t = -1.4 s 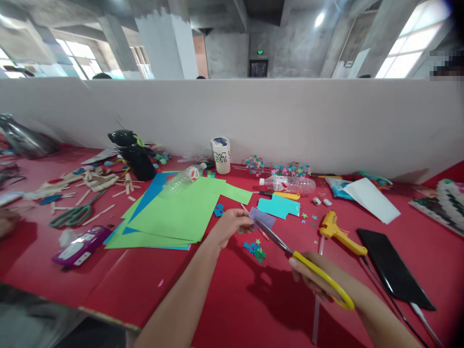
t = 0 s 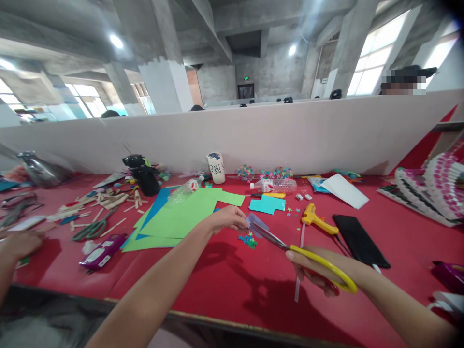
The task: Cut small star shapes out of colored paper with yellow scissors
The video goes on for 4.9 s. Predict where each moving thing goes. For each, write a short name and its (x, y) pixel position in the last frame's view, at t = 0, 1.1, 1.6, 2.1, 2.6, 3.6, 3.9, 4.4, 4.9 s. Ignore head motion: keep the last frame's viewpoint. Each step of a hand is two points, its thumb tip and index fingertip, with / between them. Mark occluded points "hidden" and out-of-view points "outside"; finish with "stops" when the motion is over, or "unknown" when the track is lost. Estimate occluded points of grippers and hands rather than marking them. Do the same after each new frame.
yellow-handled scissors: (294, 250) (289, 251) (288, 256) (290, 255) (291, 254) (286, 257) (286, 256) (290, 248) (288, 247)
purple paper piece: (257, 223) (258, 219) (259, 226) (257, 225) (257, 227) (258, 231) (258, 233) (260, 220) (262, 217)
left hand: (249, 226)/(250, 227) (252, 223)/(254, 224) (252, 230)/(252, 230) (250, 227)/(250, 228) (250, 229)/(251, 231) (249, 234)/(250, 234) (249, 236)/(250, 236) (255, 219)/(254, 220) (255, 218)/(253, 217)
right hand: (290, 252)/(301, 279) (281, 251)/(294, 271) (281, 257)/(296, 274) (283, 256)/(298, 272) (285, 256)/(301, 273) (280, 262)/(295, 268) (283, 257)/(292, 254) (282, 247)/(290, 271) (282, 242)/(285, 271)

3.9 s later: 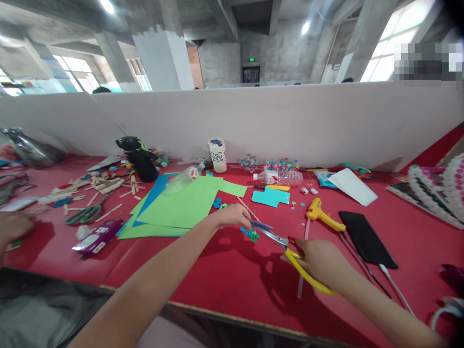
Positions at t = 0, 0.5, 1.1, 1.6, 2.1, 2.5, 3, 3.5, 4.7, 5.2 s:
yellow-handled scissors: (289, 251) (296, 245) (293, 243) (290, 241) (293, 237) (295, 218) (301, 211) (284, 222) (283, 233) (283, 235)
purple paper piece: (262, 227) (265, 213) (267, 210) (261, 215) (267, 218) (274, 217) (278, 222) (274, 222) stops
left hand: (252, 230)/(252, 229) (260, 212)/(258, 213) (259, 211)/(257, 210) (256, 213)/(256, 215) (261, 214)/(261, 215) (267, 226)/(265, 228) (269, 231)/(268, 231) (272, 232)/(272, 233) (254, 205)/(252, 209) (254, 206)/(251, 210)
right hand: (287, 253)/(296, 250) (288, 243)/(295, 268) (287, 238)/(289, 267) (281, 240)/(288, 261) (286, 234)/(293, 257) (285, 214)/(287, 231) (288, 212)/(292, 224) (277, 232)/(279, 234) (273, 238)/(287, 247) (273, 239)/(286, 248)

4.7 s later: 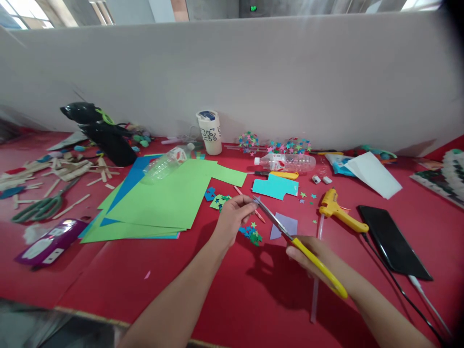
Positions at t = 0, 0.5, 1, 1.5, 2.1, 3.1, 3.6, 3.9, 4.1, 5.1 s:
yellow-handled scissors: (296, 243) (295, 244) (295, 244) (295, 243) (295, 243) (295, 242) (295, 243) (292, 245) (291, 245) (301, 230)
left hand: (257, 204)/(254, 208) (257, 205)/(253, 210) (257, 206)/(252, 211) (256, 206)/(252, 211) (256, 205)/(252, 211) (255, 205)/(254, 206) (256, 204)/(254, 207) (255, 204)/(254, 207) (255, 203)/(253, 207) (251, 216)/(248, 219)
right hand: (283, 250)/(300, 260) (282, 250)/(298, 261) (281, 248)/(297, 262) (281, 246)/(297, 262) (280, 249)/(298, 262) (282, 248)/(297, 262) (281, 245)/(297, 263) (278, 243)/(291, 264) (276, 246)/(291, 264) (291, 230)/(292, 250)

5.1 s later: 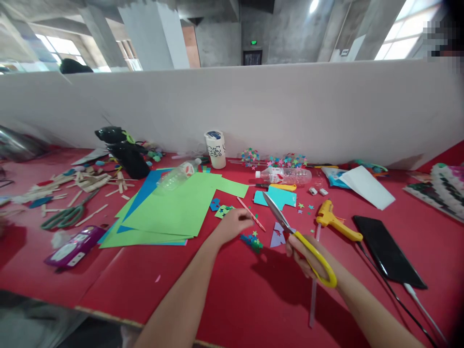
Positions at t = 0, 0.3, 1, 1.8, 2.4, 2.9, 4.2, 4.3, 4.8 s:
yellow-handled scissors: (297, 236) (300, 233) (302, 227) (297, 227) (297, 224) (299, 222) (303, 223) (304, 223) (298, 233)
purple paper piece: (279, 235) (279, 235) (286, 232) (292, 245) (292, 245) (292, 239) (295, 233) (294, 230) (283, 226)
left hand: (253, 223)/(250, 226) (254, 228)/(250, 236) (278, 243)/(277, 244) (285, 254)/(290, 245) (285, 255)/(289, 244) (286, 256)/(286, 255) (281, 241)/(288, 232) (279, 242)/(291, 231) (273, 228)/(280, 230)
right hand: (288, 236)/(290, 255) (289, 233)/(294, 251) (291, 226)/(297, 240) (298, 229)/(306, 236) (299, 231)/(306, 236) (302, 227)/(307, 233) unknown

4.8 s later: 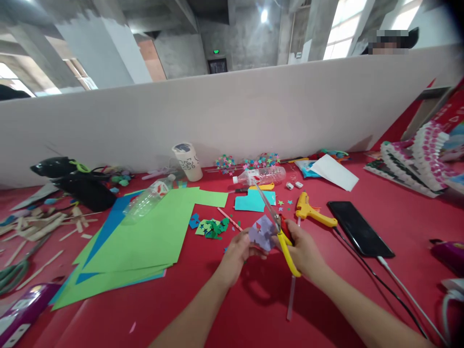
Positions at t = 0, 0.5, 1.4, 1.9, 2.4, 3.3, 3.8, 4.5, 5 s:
yellow-handled scissors: (280, 235) (285, 228) (278, 241) (275, 253) stops
purple paper piece: (262, 233) (269, 248) (237, 229) (227, 226) (228, 226) (228, 226) (227, 226) (237, 232) (236, 232)
left hand: (252, 237)/(262, 236) (262, 251)/(264, 240) (246, 229)/(246, 230) (235, 225)/(236, 228) (236, 225)/(239, 228) (237, 225)/(239, 229) (234, 223)/(240, 226) (237, 225)/(234, 224) (237, 226)/(234, 225)
right hand: (277, 243)/(280, 237) (274, 237)/(280, 237) (268, 251)/(281, 253) (268, 263)/(285, 274) (268, 259)/(279, 273) (267, 256)/(281, 271) (266, 256)/(280, 269) (267, 254)/(278, 271) (266, 253)/(277, 272)

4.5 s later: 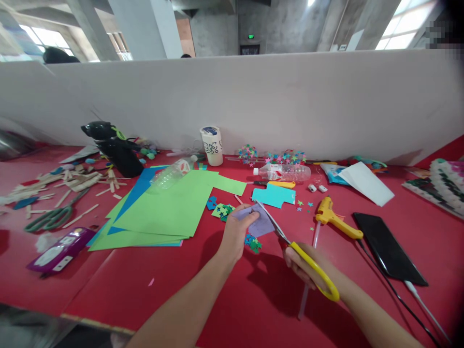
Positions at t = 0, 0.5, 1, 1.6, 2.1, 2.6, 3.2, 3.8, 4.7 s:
purple paper piece: (257, 219) (256, 219) (255, 219) (255, 213) (255, 205) (250, 205) (246, 208) (245, 206) (243, 194)
left hand: (258, 214)/(254, 212) (258, 214)/(254, 213) (257, 213)/(253, 212) (257, 212)/(256, 208) (254, 218)/(254, 203) (257, 214)/(253, 211) (254, 209)/(255, 212) (255, 208)/(258, 214) (249, 206)/(249, 212)
right hand: (285, 247)/(292, 266) (285, 247)/(291, 267) (282, 247)/(290, 266) (281, 243)/(294, 261) (284, 245)/(294, 261) (279, 254)/(293, 267) (276, 256)/(288, 270) (280, 254)/(288, 270) (283, 256)/(292, 271)

